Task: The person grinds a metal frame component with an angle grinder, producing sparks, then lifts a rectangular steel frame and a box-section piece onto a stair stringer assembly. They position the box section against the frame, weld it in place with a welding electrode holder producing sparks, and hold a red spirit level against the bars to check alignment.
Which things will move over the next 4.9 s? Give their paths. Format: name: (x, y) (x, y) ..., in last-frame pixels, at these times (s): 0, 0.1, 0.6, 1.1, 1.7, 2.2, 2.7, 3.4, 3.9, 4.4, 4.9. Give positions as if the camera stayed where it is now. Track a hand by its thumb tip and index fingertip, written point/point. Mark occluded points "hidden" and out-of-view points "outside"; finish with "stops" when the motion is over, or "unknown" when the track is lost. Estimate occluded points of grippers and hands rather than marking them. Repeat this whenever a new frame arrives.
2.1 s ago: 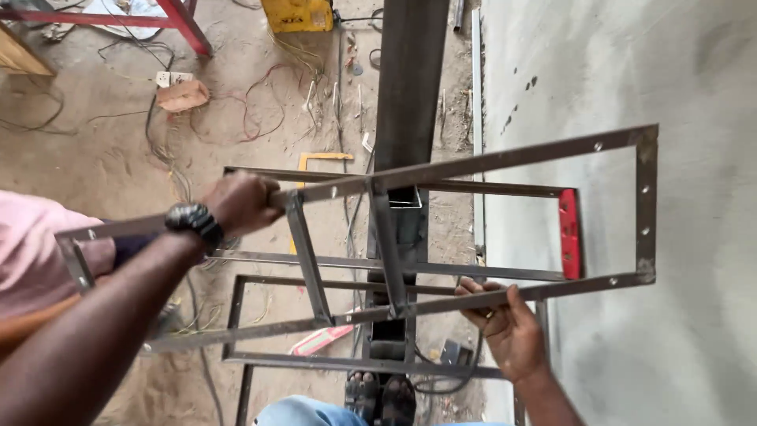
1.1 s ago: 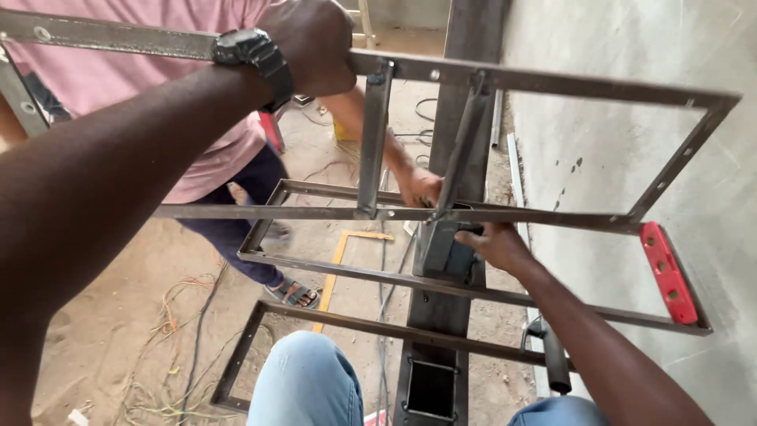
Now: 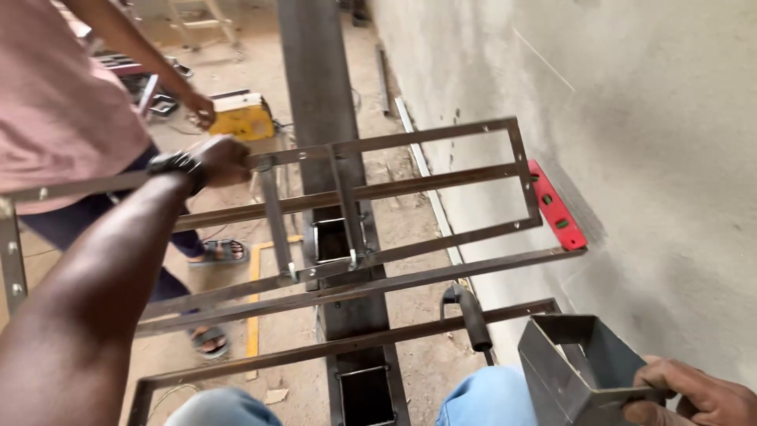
rectangular steel frame with two crossbars: (310, 213) (310, 219) (321, 238) (304, 240) (316, 233) (316, 233) (316, 233) (316, 233) (316, 233) (324, 234) (328, 235)
square steel box-section piece: (582, 372) (595, 376) (596, 337) (322, 249) (286, 210) (269, 199) (307, 205) (314, 215) (311, 219) (315, 212) (318, 211)
left hand: (248, 174)/(243, 168) (251, 183)/(248, 178) (269, 205)/(265, 203) (281, 206)/(268, 188) (323, 223)/(294, 179) (319, 222)/(286, 191) (329, 227)/(317, 199) (333, 253)/(304, 178) (328, 248)/(307, 184) (298, 204)/(306, 197) (316, 210)/(319, 210)
right hand: (628, 398)/(640, 384) (644, 407)/(653, 391) (641, 352)/(650, 341) (417, 239)/(427, 220) (366, 225)/(362, 206) (387, 192)/(391, 177) (356, 225)/(366, 187) (358, 240)/(365, 197) (356, 247)/(357, 184) (360, 241)/(361, 174) (347, 244)/(352, 175)

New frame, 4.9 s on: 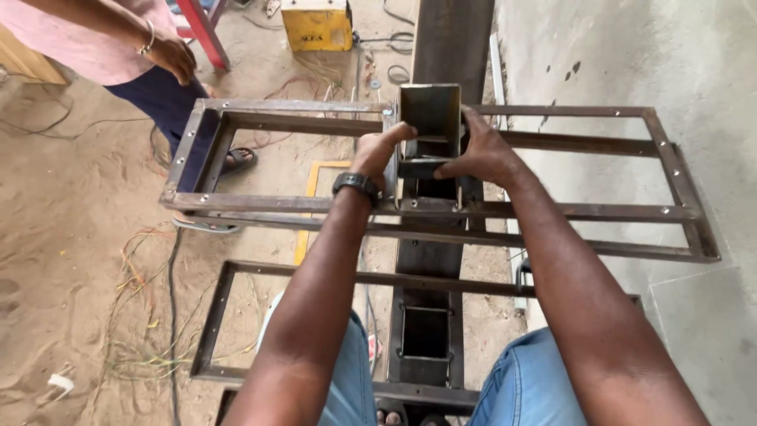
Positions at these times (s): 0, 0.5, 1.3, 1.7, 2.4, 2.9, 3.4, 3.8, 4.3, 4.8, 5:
rectangular steel frame with two crossbars: (426, 163) (429, 157) (431, 153) (429, 150) (434, 145) (445, 144) (439, 149) stops
left hand: (412, 133)/(410, 136) (410, 126)/(414, 131) (413, 122)/(413, 127) (411, 122)/(414, 127) (416, 132)/(413, 120) (419, 130)/(405, 115) (413, 132)/(410, 118) (413, 134)/(399, 120) stops
right hand: (435, 182)/(462, 104) (469, 136)/(464, 140) (473, 119)/(453, 129) (473, 116)/(453, 126) (484, 109)/(458, 126) (494, 104)/(462, 122) (498, 102)/(458, 125) (497, 102)/(455, 124) (504, 100)/(463, 124) stops

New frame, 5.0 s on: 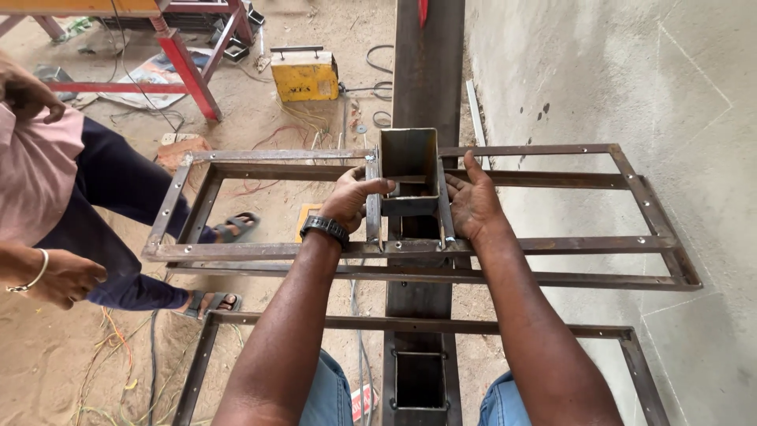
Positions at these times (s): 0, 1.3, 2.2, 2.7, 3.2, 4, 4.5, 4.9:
rectangular steel frame with two crossbars: (409, 201) (405, 207) (391, 197) (391, 197) (380, 194) (377, 197) stops
square steel box-section piece: (409, 169) (406, 174) (388, 163) (388, 166) (375, 161) (370, 160) stops
black welding electrode holder: hidden (535, 331) (618, 375) (698, 300) (559, 212) (558, 237) (549, 233) (534, 234)
left hand: (390, 185)/(374, 170) (385, 189)/(361, 160) (371, 180)/(347, 158) (368, 183)/(345, 159) (360, 178)/(337, 155) (356, 179)/(334, 157) stops
right hand: (470, 151)/(435, 175) (550, 311)/(563, 312) (601, 412)/(630, 363) (642, 358)/(681, 280) (539, 269)/(574, 199) (542, 303)/(572, 220) (527, 302)/(567, 213) (513, 306)/(553, 217)

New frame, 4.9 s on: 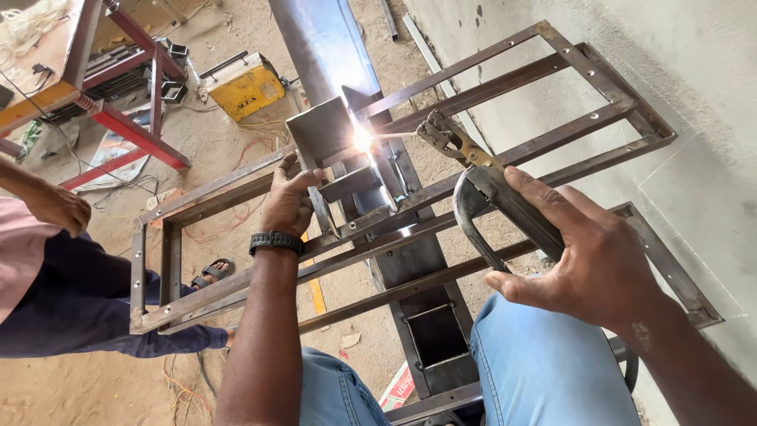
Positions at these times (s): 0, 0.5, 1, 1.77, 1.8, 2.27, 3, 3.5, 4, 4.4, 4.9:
rectangular steel frame with two crossbars: (349, 180) (348, 182) (348, 183) (349, 184) (349, 185) (345, 185) (348, 184) (350, 188) (354, 179) (371, 180) (385, 176)
square steel box-section piece: (330, 146) (327, 148) (326, 150) (329, 153) (330, 153) (327, 151) (326, 150) (335, 149) (341, 144) (361, 145) (376, 140)
black welding electrode holder: (502, 195) (494, 200) (493, 200) (498, 189) (498, 187) (493, 195) (498, 193) (638, 284) (732, 345) (556, 235) (548, 269)
left hand: (317, 173)/(296, 153) (315, 177)/(296, 154) (314, 178)/(296, 156) (317, 179)/(298, 159) (317, 180)/(298, 159) (315, 179)/(297, 159) (316, 179)/(299, 159) (318, 179)/(303, 157) (327, 171)/(311, 148) (341, 169)/(324, 146) (353, 164)/(333, 139)

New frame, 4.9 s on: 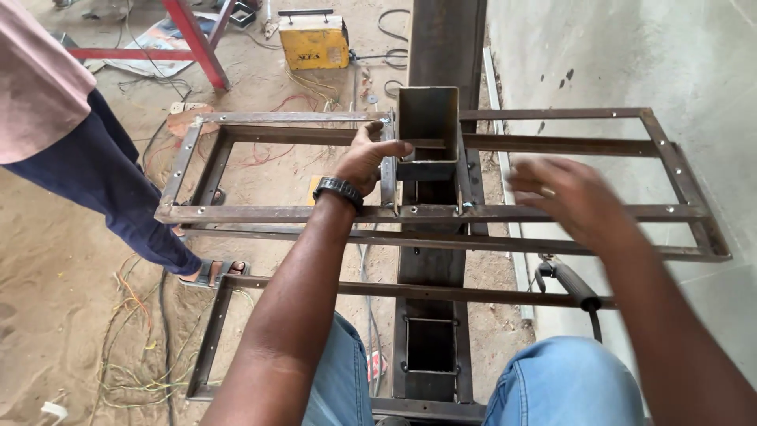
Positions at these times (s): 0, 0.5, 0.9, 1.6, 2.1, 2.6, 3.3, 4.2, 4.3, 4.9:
rectangular steel frame with two crossbars: (426, 168) (424, 165) (430, 164) (432, 165) (434, 161) (435, 158) (429, 160) (409, 151) (407, 151) (420, 163)
square steel box-section piece: (427, 131) (425, 128) (433, 124) (437, 123) (435, 124) (438, 119) (430, 121) (405, 113) (405, 113) (421, 125)
left hand: (406, 147)/(381, 120) (403, 141)/(376, 119) (400, 113)/(407, 129) (409, 121)/(396, 129) (400, 111)/(407, 128) (404, 113)/(410, 125) (402, 121)/(404, 134) (384, 151)/(380, 146) (382, 142)/(382, 147) (383, 113)/(391, 136)
right hand: (528, 175)/(515, 182) (477, 125)/(451, 141) (480, 117)/(456, 139) (465, 135)/(466, 154) (467, 132)/(461, 149) (461, 140)/(460, 144) (479, 115)/(465, 132) (428, 140)/(447, 137) (428, 142)/(448, 140) (442, 155)/(446, 157)

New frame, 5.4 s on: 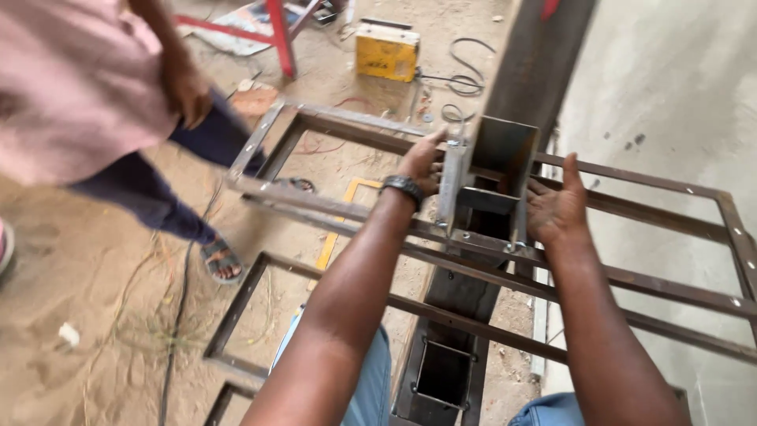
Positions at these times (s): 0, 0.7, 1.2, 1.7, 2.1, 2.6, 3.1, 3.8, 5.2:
rectangular steel frame with two crossbars: (487, 199) (462, 185) (457, 179) (452, 187) (432, 189) (435, 178) (441, 176) (444, 194) (462, 183)
square steel box-section piece: (498, 163) (469, 151) (464, 146) (457, 155) (438, 152) (441, 143) (446, 142) (453, 160) (470, 146)
left hand: (441, 124)/(457, 151) (445, 156)/(440, 146) (442, 147)/(423, 125) (437, 118)/(434, 125) (415, 112)/(422, 118) (424, 103)/(411, 117) (427, 97)/(413, 103) (421, 108)/(433, 133) (391, 109)/(410, 139)
right hand: (570, 156)/(525, 182) (492, 171)/(483, 171) (480, 175)/(478, 166) (476, 172)/(478, 192) (457, 174)/(458, 200) (459, 168)/(469, 187) (459, 163)/(463, 180) (583, 303)/(595, 310) unknown

